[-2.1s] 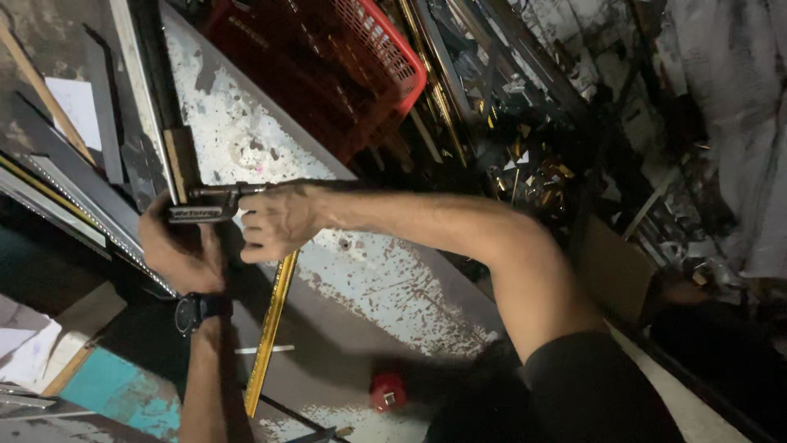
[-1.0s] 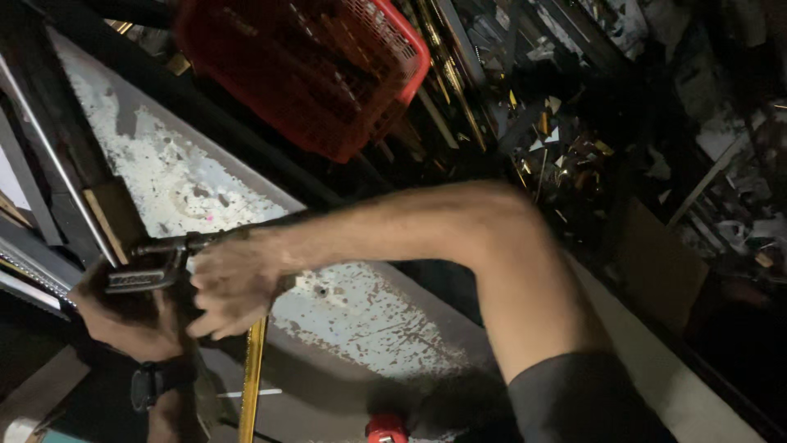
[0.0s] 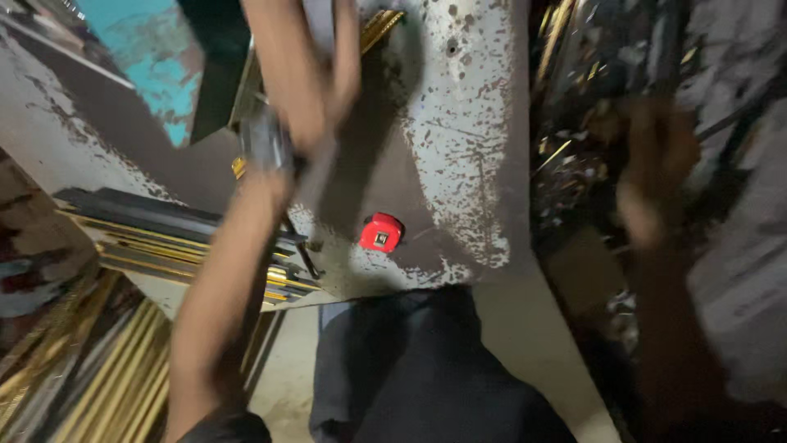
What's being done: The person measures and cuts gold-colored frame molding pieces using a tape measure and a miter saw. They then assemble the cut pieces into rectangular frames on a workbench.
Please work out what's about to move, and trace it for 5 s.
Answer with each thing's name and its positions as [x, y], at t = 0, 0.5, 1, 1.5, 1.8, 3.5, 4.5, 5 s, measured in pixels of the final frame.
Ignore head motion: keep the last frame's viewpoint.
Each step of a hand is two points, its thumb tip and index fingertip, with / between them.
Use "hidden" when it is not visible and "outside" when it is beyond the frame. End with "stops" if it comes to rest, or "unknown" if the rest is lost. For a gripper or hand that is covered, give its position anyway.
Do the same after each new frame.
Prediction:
red tape measure: [382, 233] [393, 208] [425, 215] stops
gold molding strip: [366, 39] [366, 39] [366, 39] [421, 168] [444, 140] stops
gold molding strip: [184, 218] [184, 218] [214, 196] [213, 211] [301, 197] hidden [424, 164] [424, 164]
gold molding strip: hidden hidden hidden hidden hidden [148, 141] [302, 89] [300, 96]
left hand: [338, 36]/outside [228, 267]/[224, 255] [213, 199]/[203, 178] [212, 209]/[212, 199] [266, 221]/[263, 210] [190, 172]/[189, 160] [269, 170]/[261, 158] [258, 152]/[253, 152]
right hand: [625, 107]/[603, 119] [416, 218]/[425, 188] [399, 171]/[408, 136] [392, 184]/[372, 165] [340, 169]/[333, 156] unknown

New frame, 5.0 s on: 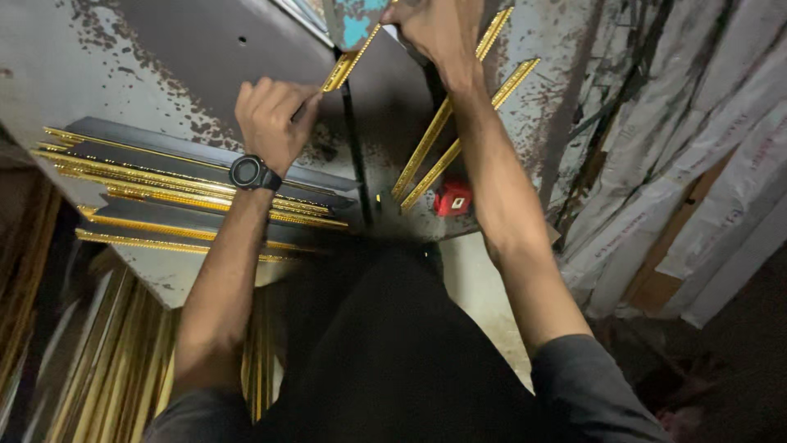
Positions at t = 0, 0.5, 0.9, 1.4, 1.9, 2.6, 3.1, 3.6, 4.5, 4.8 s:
red tape measure: [454, 199] [454, 199] [454, 199] [454, 199] [454, 199] [454, 199] [454, 199] [454, 199] [450, 271] [392, 338]
gold molding strip: [366, 39] outside [465, 9] [451, 88] stops
gold molding strip: [209, 156] [209, 156] [195, 87] [262, 153] [375, 65] [382, 24] [367, 19] hidden hidden hidden
gold molding strip: hidden hidden hidden hidden hidden hidden hidden hidden [350, 311] [362, 301]
left hand: [317, 94]/[315, 93] outside [282, 109]/[285, 93] [367, 117]/[368, 95] [317, 119]/[314, 101] [330, 87]/[326, 78] [332, 52]/[329, 49] [382, 235]/[367, 212] [362, 317]/[360, 302] [386, 321]/[374, 304]

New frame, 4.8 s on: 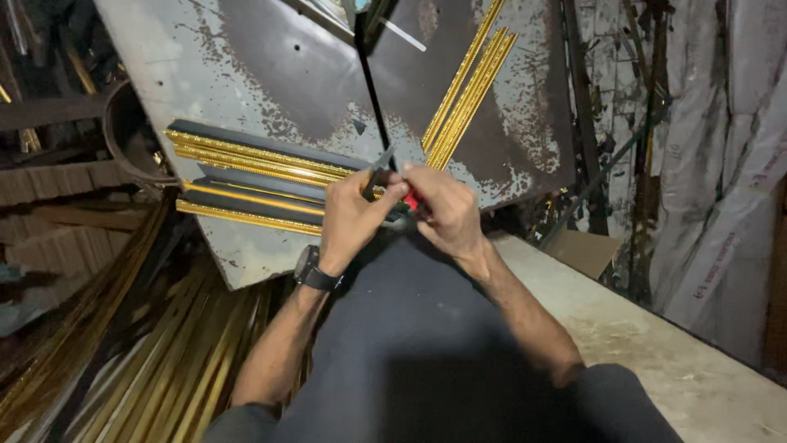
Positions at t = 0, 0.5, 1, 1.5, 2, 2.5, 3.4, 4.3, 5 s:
red tape measure: [412, 199] [451, 196] [444, 244] [479, 254] [514, 248] [516, 245] [510, 190] [527, 197] [527, 197]
gold molding strip: [478, 102] [478, 102] [478, 102] [478, 102] [478, 102] [478, 102] [478, 102] [486, 138] [488, 149]
gold molding strip: [470, 100] [470, 100] [470, 100] [470, 100] [470, 100] [470, 100] [470, 100] [481, 134] [483, 143]
gold molding strip: [464, 70] [464, 70] [464, 70] [464, 70] [464, 70] [464, 70] [464, 70] [476, 109] [485, 93]
gold molding strip: [379, 170] [274, 170] [328, 190] [240, 224] [234, 234] [240, 233] [375, 169] [467, 118] [470, 125]
left hand: [405, 189]/[393, 181] [213, 137]/[246, 140] [103, 206]/[113, 178] [82, 221]/[90, 194] [96, 207]/[100, 203] [107, 191]/[112, 201] [280, 187]/[278, 189] [459, 120]/[450, 79] [295, 158]/[298, 151]
right hand: [418, 198]/[421, 163] [404, 211]/[406, 183] [389, 239]/[389, 220] [420, 236]/[426, 220] [451, 223]/[468, 211] [452, 226]/[467, 216] [514, 155]/[521, 165] [474, 149]/[485, 131] [462, 123]/[467, 104]

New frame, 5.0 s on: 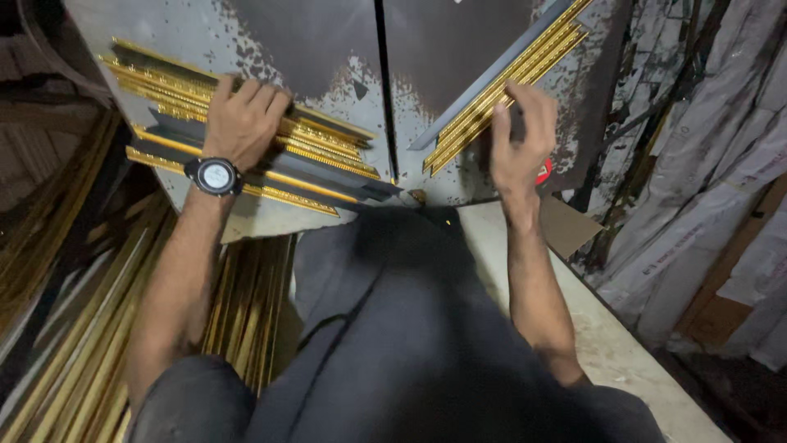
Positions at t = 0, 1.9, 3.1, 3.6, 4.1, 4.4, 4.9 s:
gold molding strip: [243, 91] outside outside stops
gold molding strip: hidden hidden hidden outside outside outside [247, 51]
left hand: [281, 103]/[285, 96] outside [354, 71]/[355, 46] [359, 32]/[355, 20] outside [319, 49]/[315, 8] [302, 99]/[324, 78]
right hand: [494, 108]/[508, 85] outside outside unknown

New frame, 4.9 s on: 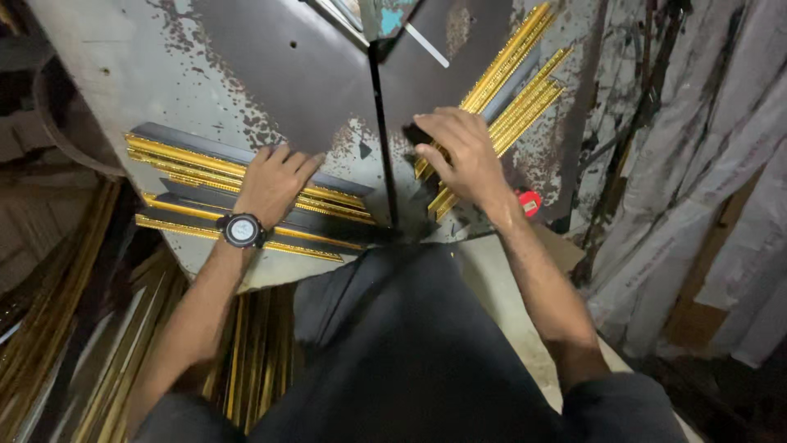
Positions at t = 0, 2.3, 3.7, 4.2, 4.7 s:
gold molding strip: [250, 158] outside [494, 66] stops
gold molding strip: hidden [223, 117] [390, 63] [407, 45] outside
left hand: [297, 179]/[317, 158] [340, 38]/[334, 39] [347, 145]/[337, 124] [355, 109]/[358, 102] [325, 35]/[322, 29]

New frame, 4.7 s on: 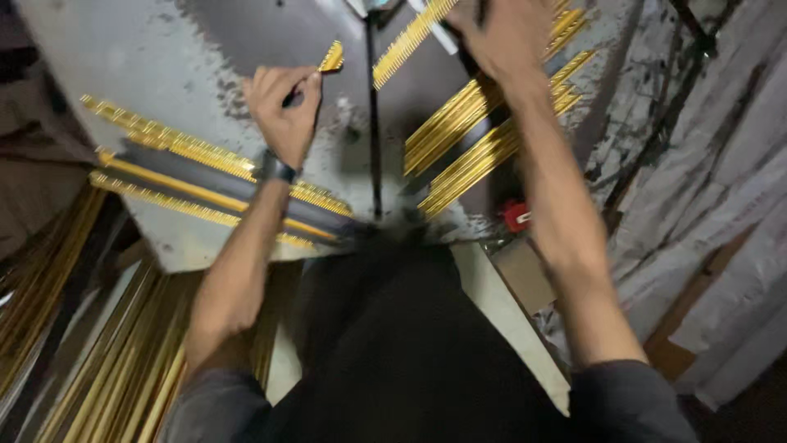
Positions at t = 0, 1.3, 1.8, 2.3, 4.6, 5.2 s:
gold molding strip: [497, 160] [497, 160] [497, 160] [497, 160] [497, 160] [506, 185]
gold molding strip: [492, 154] [492, 154] [492, 154] [492, 154] [492, 154] [499, 177]
gold molding strip: [416, 32] [478, 113] stops
gold molding strip: hidden [408, 102] [405, 93] [408, 29] [471, 109] [471, 109]
gold molding strip: hidden [229, 200] [229, 200] [229, 200] [417, 53] [476, 91]
left hand: [319, 73]/[316, 68] [348, 166]/[340, 153] [351, 139]/[349, 139] [349, 66]/[347, 64] [286, 94]/[263, 78] [431, 143]/[421, 110]
right hand: [449, 19]/outside [418, 58]/[469, 7] unknown

